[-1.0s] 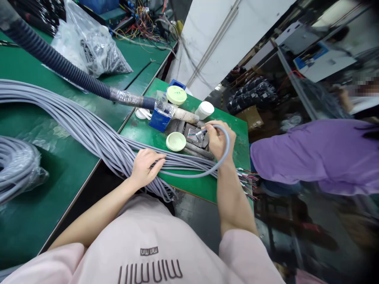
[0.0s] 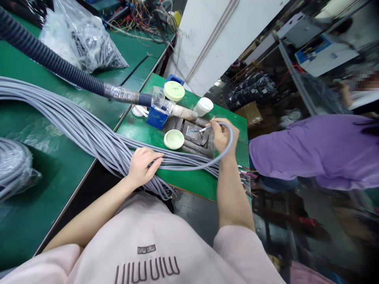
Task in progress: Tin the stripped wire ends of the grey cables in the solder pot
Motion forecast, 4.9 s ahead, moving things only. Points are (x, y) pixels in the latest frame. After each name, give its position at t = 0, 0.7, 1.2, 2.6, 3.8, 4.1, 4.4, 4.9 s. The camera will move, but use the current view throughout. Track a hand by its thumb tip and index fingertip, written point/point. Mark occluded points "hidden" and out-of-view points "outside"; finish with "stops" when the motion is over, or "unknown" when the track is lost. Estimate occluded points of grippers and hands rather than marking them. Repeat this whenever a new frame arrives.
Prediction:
grey cable with stripped wire ends: hidden (210, 220) (207, 222) (212, 220) (214, 212) (218, 187) (216, 177) (214, 174)
left hand: (161, 159)/(164, 156) (179, 171)/(181, 182) (178, 171)/(178, 181) (177, 171)/(172, 171) (175, 167)/(176, 165) (171, 165)/(173, 164) stops

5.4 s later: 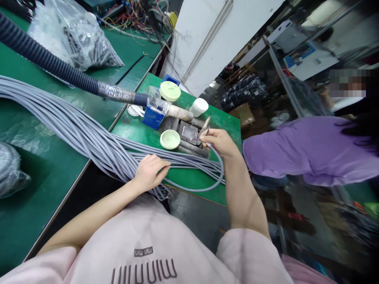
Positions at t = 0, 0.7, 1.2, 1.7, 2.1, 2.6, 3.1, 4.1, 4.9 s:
grey cable with stripped wire ends: hidden hidden hidden (192, 178) (214, 183) (203, 184) (191, 188) (185, 196) (199, 190)
left hand: (168, 167)/(171, 166) (171, 169)/(171, 167) (170, 172)/(166, 170) (179, 178)/(175, 174) (182, 179)/(176, 176) (188, 172)/(187, 169) (187, 174)/(183, 173) (172, 163)/(169, 164) (161, 159)/(159, 151)

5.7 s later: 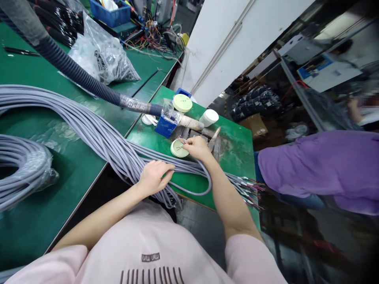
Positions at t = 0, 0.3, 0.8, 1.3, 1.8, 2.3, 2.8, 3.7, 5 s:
grey cable with stripped wire ends: (208, 190) (210, 190) (213, 182) (214, 183) (210, 189) (210, 189) (213, 182) (219, 198) (203, 199)
left hand: (173, 171)/(174, 169) (173, 171)/(174, 170) (173, 171)/(175, 169) (174, 171)/(175, 170) (174, 171)/(174, 170) (173, 171)/(174, 170) (174, 171)/(175, 170) (178, 168)/(178, 165) (188, 163)/(187, 168)
right hand: (186, 147)/(187, 151) (190, 145)/(193, 150) (208, 144)/(207, 147) (208, 143)/(207, 147) (188, 146)/(189, 151) (190, 145)/(192, 150) (207, 144)/(206, 146) (196, 154)/(202, 163) (195, 173)/(191, 161)

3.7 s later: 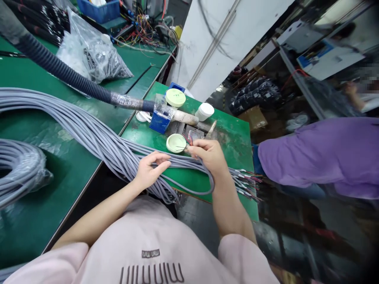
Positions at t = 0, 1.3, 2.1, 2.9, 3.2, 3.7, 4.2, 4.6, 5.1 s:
grey cable with stripped wire ends: (211, 190) (194, 191) (202, 175) (205, 169) (208, 158) (203, 154) (215, 194) (196, 210) (197, 211)
left hand: (171, 163)/(171, 159) (178, 157)/(179, 161) (162, 162)/(166, 156) (163, 162)/(166, 159) (163, 162)/(167, 159) (164, 162)/(167, 160) (166, 163)/(169, 161) (172, 166)/(177, 170) (173, 166)/(171, 171)
right hand: (187, 147)/(194, 156) (187, 166)/(182, 155) (186, 137)/(183, 139) (195, 132)/(191, 134) (209, 128)/(204, 131) (205, 129)/(201, 131) (201, 166)/(194, 160) (183, 191)/(177, 190) (188, 187)/(181, 181)

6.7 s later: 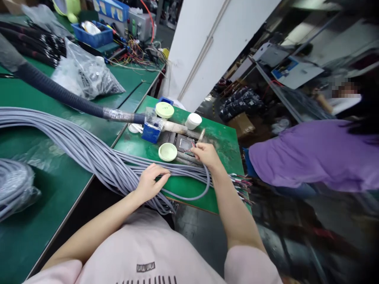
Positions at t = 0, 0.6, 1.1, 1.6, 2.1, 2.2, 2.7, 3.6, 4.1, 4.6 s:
grey cable with stripped wire ends: (205, 192) (201, 185) (204, 185) (213, 202) (211, 208) (212, 211) (189, 227) (185, 224) stops
grey cable with stripped wire ends: hidden hidden hidden hidden hidden hidden hidden (233, 213) (200, 209) (197, 206)
left hand: (170, 174)/(171, 176) (171, 176)/(173, 177) (171, 176)/(173, 176) (171, 177)/(172, 178) (171, 177)/(172, 178) (171, 178)/(172, 179) (174, 178)/(175, 175) (182, 191)/(185, 188) (191, 190)/(189, 193) (178, 186)/(178, 183)
right hand: (191, 149)/(197, 155) (193, 146)/(194, 150) (192, 146)/(197, 151) (190, 158)/(198, 172) (186, 167)/(197, 182) (190, 170)/(201, 186) (216, 231)/(226, 251) (250, 200)/(241, 192) (196, 209)/(187, 206) (191, 204)/(182, 209)

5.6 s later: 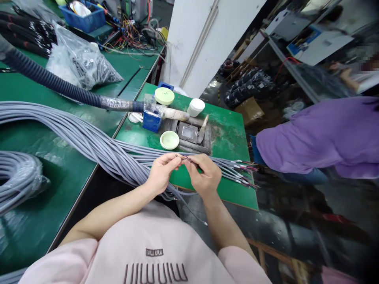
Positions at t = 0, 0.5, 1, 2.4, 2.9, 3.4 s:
grey cable with stripped wire ends: (197, 190) (194, 185) (193, 179) (201, 174) (192, 177) (203, 173)
left hand: (182, 159)/(181, 160) (172, 162)/(172, 163) (163, 168)/(165, 166) stops
right hand: (186, 162)/(183, 160) (174, 141)/(174, 144) (169, 138)/(170, 141) (185, 131)/(186, 135) (167, 138)/(169, 141) (191, 129)/(192, 132)

